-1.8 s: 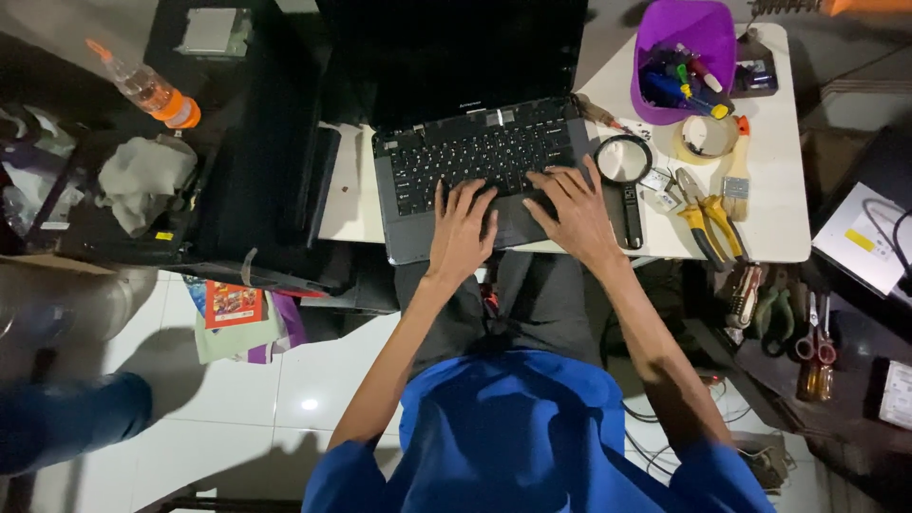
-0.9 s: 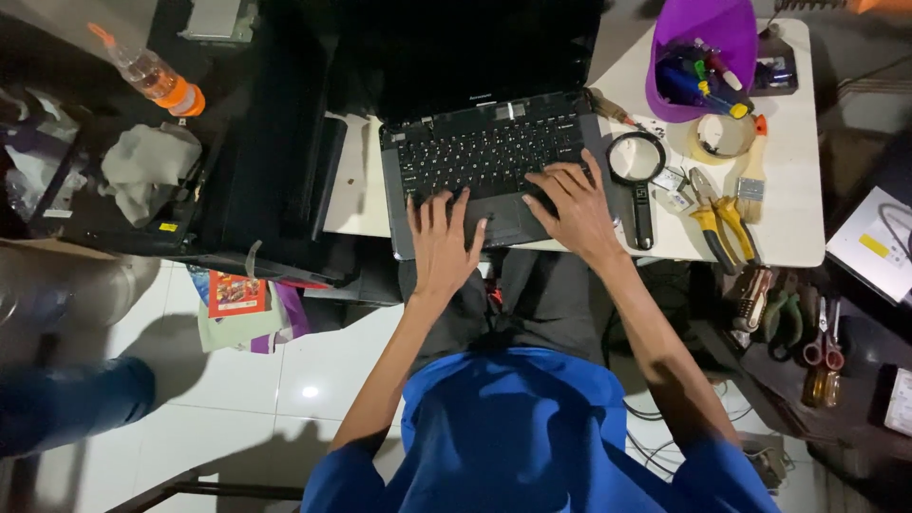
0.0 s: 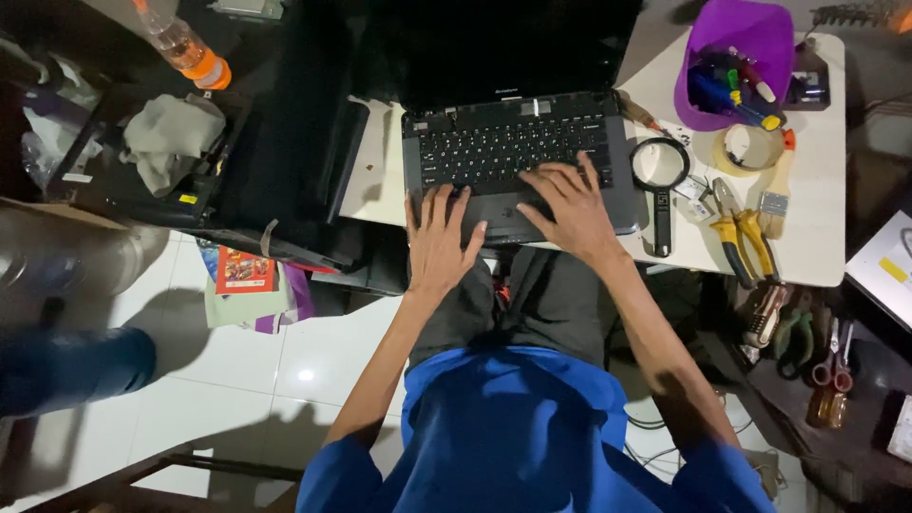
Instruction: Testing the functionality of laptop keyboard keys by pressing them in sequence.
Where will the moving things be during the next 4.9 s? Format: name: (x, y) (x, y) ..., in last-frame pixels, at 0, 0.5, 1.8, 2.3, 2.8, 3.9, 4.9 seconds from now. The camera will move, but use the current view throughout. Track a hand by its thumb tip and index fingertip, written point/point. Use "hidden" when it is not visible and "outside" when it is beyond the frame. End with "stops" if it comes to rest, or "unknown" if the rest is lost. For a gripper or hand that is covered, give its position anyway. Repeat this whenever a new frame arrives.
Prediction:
left hand: (484, 221)/(466, 190) (484, 221)/(465, 188) (447, 219)/(424, 177) (445, 220)/(416, 175) (444, 220)/(422, 176) (476, 161)/(452, 132) (474, 166)/(443, 138)
right hand: (519, 204)/(520, 175) (501, 213)/(500, 187) (446, 220)/(443, 187) (438, 218)/(433, 190) (437, 213)/(434, 183) (502, 172)/(515, 134) (501, 162)/(510, 132)

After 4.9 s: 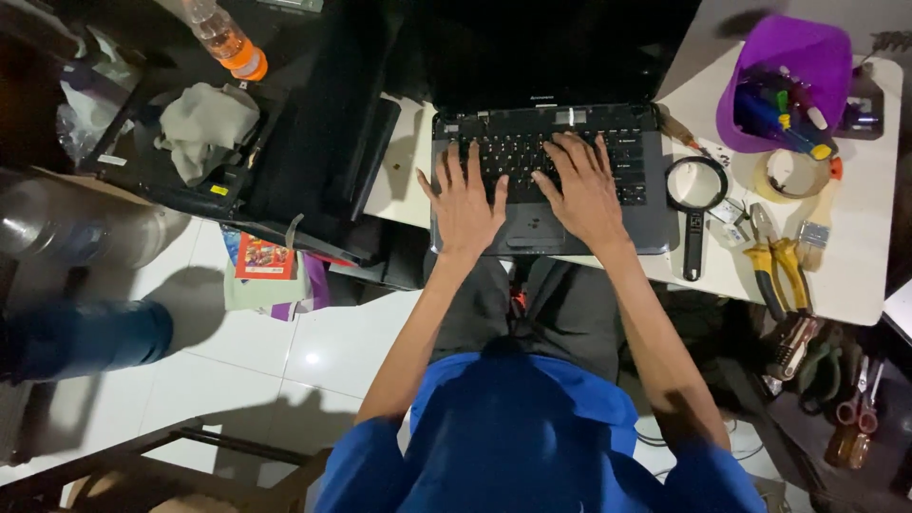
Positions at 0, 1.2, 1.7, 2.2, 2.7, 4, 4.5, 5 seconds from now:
left hand: (504, 175)/(475, 144) (506, 172)/(475, 138) (516, 172)/(487, 138) (523, 171)/(504, 137) (527, 170)/(516, 137) (531, 169)/(523, 130) stops
right hand: (532, 173)/(543, 142) (534, 174)/(545, 145) (535, 175)/(545, 146) (535, 175)/(545, 147) (537, 174)/(546, 147) (546, 165)/(554, 122) stops

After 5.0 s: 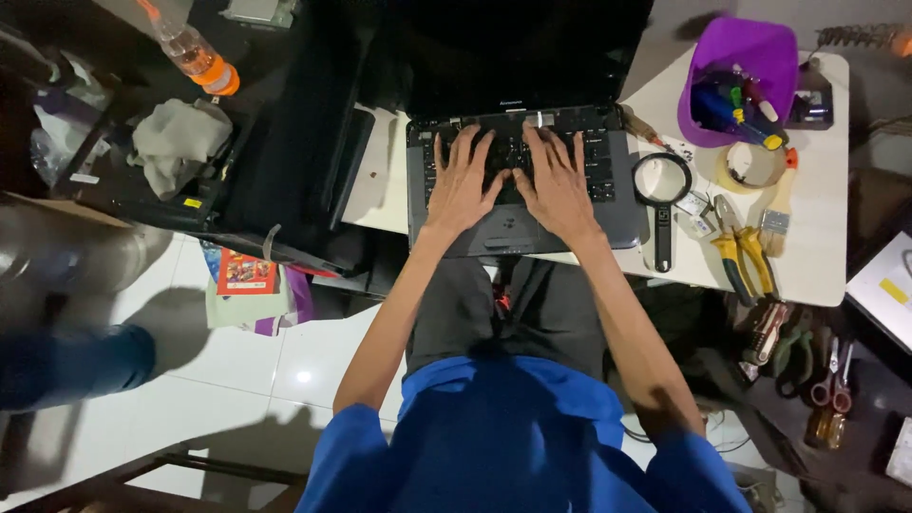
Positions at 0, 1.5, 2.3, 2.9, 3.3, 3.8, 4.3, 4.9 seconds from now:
right hand: (518, 169)/(525, 123) (531, 161)/(548, 119) (539, 157)/(562, 118) (549, 153)/(576, 116) (558, 154)/(588, 115) (572, 154)/(607, 116) (569, 159)/(597, 123) (549, 169)/(570, 129)

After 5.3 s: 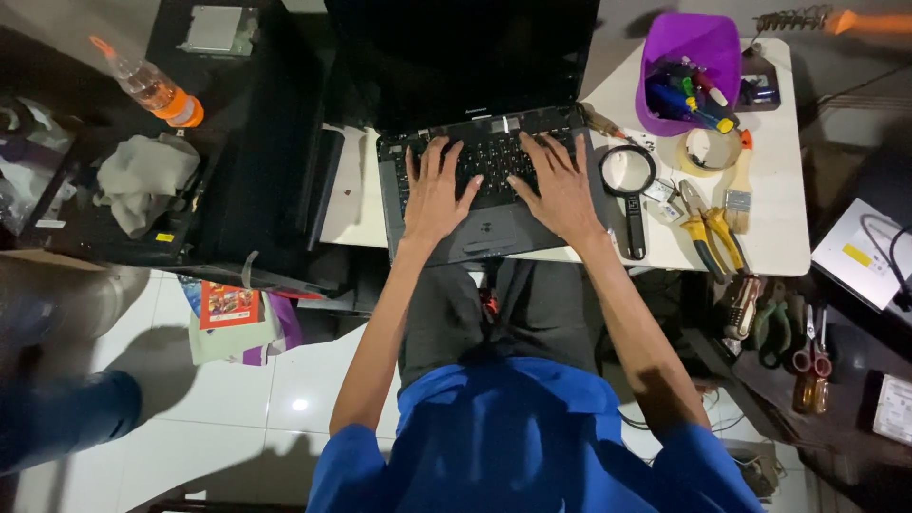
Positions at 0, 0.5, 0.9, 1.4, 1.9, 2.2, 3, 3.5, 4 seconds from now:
left hand: (481, 176)/(461, 144) (478, 175)/(458, 143) (470, 194)/(453, 166) (459, 194)/(440, 165) (453, 196)/(435, 167) (446, 200)/(423, 161) (414, 195)/(371, 156) (405, 202)/(354, 163) (409, 192)/(368, 158)
right hand: (511, 176)/(521, 134) (497, 181)/(504, 139) (485, 189)/(488, 143) (470, 189)/(473, 145) (457, 190)/(455, 150) (452, 186)/(446, 153) (431, 188)/(420, 156) (416, 189)/(404, 159) (417, 194)/(403, 163)

